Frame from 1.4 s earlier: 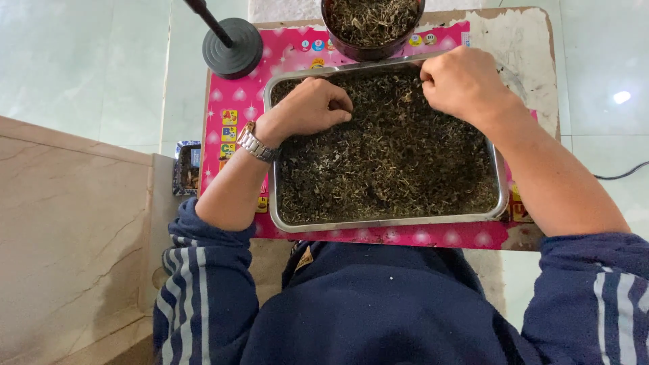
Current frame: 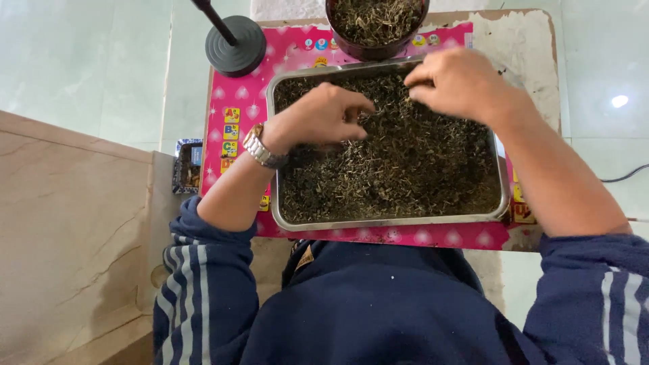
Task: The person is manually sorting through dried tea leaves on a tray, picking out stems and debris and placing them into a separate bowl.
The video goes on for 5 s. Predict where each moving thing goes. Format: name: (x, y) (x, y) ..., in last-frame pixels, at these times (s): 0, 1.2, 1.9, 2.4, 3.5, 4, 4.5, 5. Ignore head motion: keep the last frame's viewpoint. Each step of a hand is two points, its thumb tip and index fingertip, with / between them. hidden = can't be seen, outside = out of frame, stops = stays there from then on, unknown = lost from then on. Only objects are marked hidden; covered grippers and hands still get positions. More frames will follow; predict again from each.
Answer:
left hand: (365, 132)/(374, 112) (346, 108)/(348, 108) (358, 145)/(355, 145) (347, 101)/(350, 108) (344, 158)/(345, 133) (253, 310)/(252, 310) (280, 262)/(282, 266) (278, 265)/(277, 268)
right hand: (410, 94)/(407, 83) (402, 114)/(399, 100) (383, 153)/(393, 149) (400, 124)/(403, 114) (396, 155)/(401, 130) (462, 311)/(477, 315) (444, 272)/(446, 274) (455, 252)/(462, 247)

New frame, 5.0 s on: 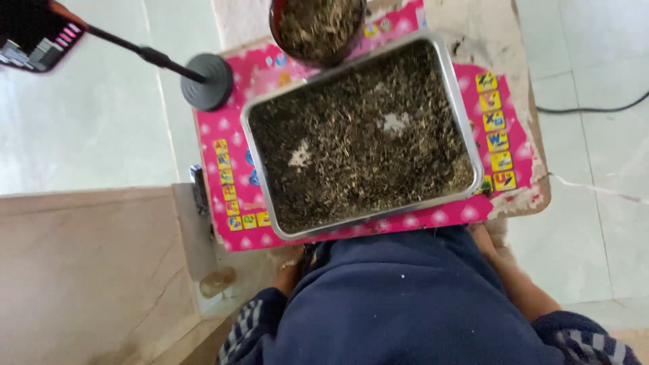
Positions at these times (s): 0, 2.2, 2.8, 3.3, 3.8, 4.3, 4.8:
left hand: (290, 269)/(290, 272) (255, 148)/(245, 139) (255, 148)/(230, 128) (257, 150)/(233, 129) (255, 147)/(228, 125) (255, 142)/(235, 120) (294, 122)/(298, 121)
right hand: (458, 218)/(466, 210) (458, 53)/(448, 34) (398, 93)/(392, 65) unknown

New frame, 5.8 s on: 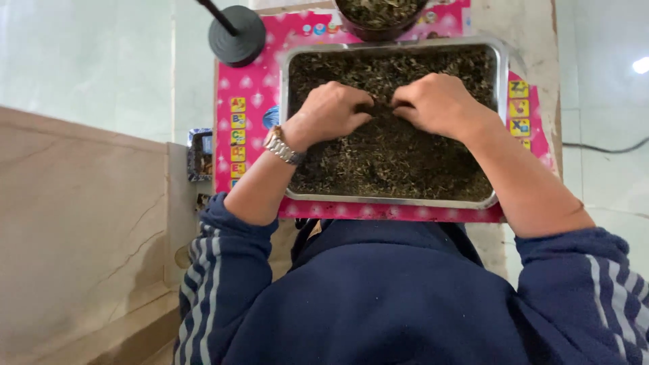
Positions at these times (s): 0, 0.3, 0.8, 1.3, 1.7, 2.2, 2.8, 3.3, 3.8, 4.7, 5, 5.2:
left hand: (367, 118)/(371, 105) (367, 111)/(365, 107) (361, 101)/(362, 100) (364, 93)/(362, 92) (366, 21)/(365, 35) (369, 93)/(381, 87) (368, 99)/(363, 94) (373, 109)/(365, 101) (370, 87)/(368, 83) (381, 129)/(374, 116) (373, 100)/(371, 97) (374, 92)/(373, 87)
right hand: (397, 108)/(398, 108) (395, 106)/(400, 107) (396, 96)/(392, 100) outside (405, 103)/(399, 89) (400, 101)/(392, 87) (396, 100)/(397, 98) (397, 84)/(399, 81) (387, 13)/outside (385, 139)/(393, 111) (396, 108)/(399, 97) (392, 99)/(390, 93)

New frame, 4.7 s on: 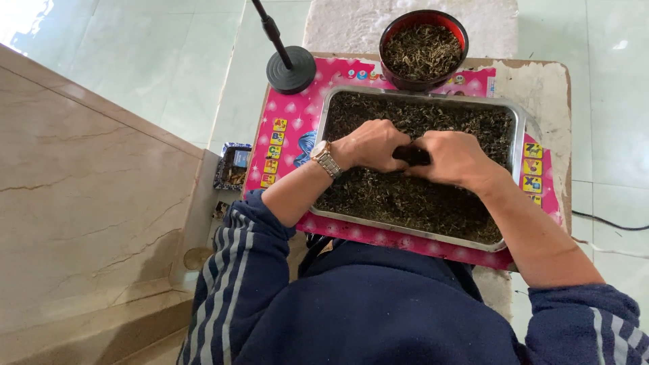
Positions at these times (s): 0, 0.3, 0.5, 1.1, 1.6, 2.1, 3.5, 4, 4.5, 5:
left hand: (403, 165)/(398, 153) (399, 139)/(398, 135) (402, 132)/(401, 128) (398, 147)/(397, 137) (399, 152)/(398, 141) (401, 154)/(404, 142) (387, 131)/(384, 136) (414, 43)/(420, 45) (393, 153)/(406, 143) (403, 105)/(400, 115)
right hand: (405, 174)/(415, 151) (419, 149)/(422, 140) (416, 140)/(415, 135) (416, 144)/(416, 141) (417, 146)/(422, 143) (417, 155)/(421, 145) (432, 124)/(431, 118) (431, 124)/(428, 121) (426, 144)/(423, 131) (427, 131)/(430, 117)

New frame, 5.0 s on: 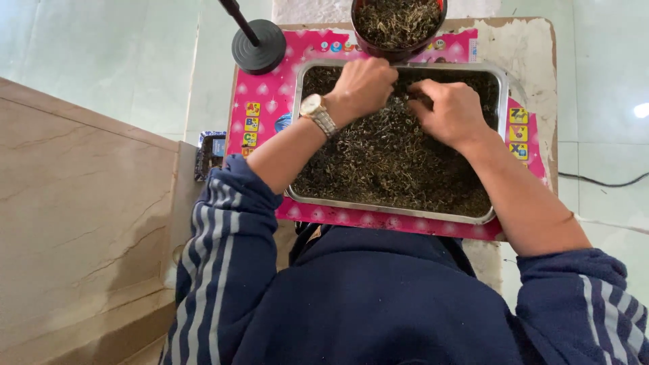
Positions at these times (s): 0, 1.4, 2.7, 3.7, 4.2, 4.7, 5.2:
left hand: (383, 79)/(380, 89) (339, 109)/(345, 114) (388, 7)/(389, 0) (366, 130)/(378, 95) (353, 167)/(361, 167) (378, 124)/(373, 123) (368, 100)/(357, 114)
right hand: (409, 105)/(412, 90) (413, 103)/(410, 101) (410, 102)/(407, 100) (412, 146)/(407, 92) (409, 174)/(402, 163) (418, 87)/(413, 92) (399, 92)/(395, 96)

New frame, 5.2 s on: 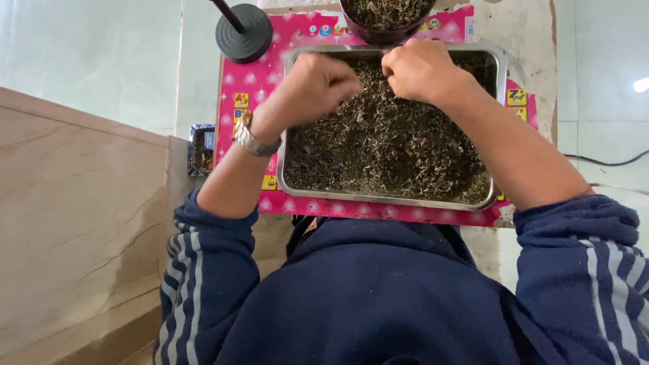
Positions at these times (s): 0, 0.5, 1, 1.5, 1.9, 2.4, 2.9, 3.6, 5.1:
left hand: (360, 84)/(350, 100) outside/(351, 6) (343, 129)/(347, 130) (361, 94)/(362, 86) (365, 82)/(362, 75) (362, 71)/(363, 67) (368, 84)/(363, 79) (376, 11)/(388, 1) (347, 85)/(354, 83)
right hand: (394, 75)/(389, 79) (408, 93)/(403, 98) (397, 83)/(393, 85) (401, 97)/(404, 99) outside/(409, 4) (405, 76)/(404, 65) (394, 95)/(399, 78) (423, 83)/(418, 73) (416, 83)/(415, 68)

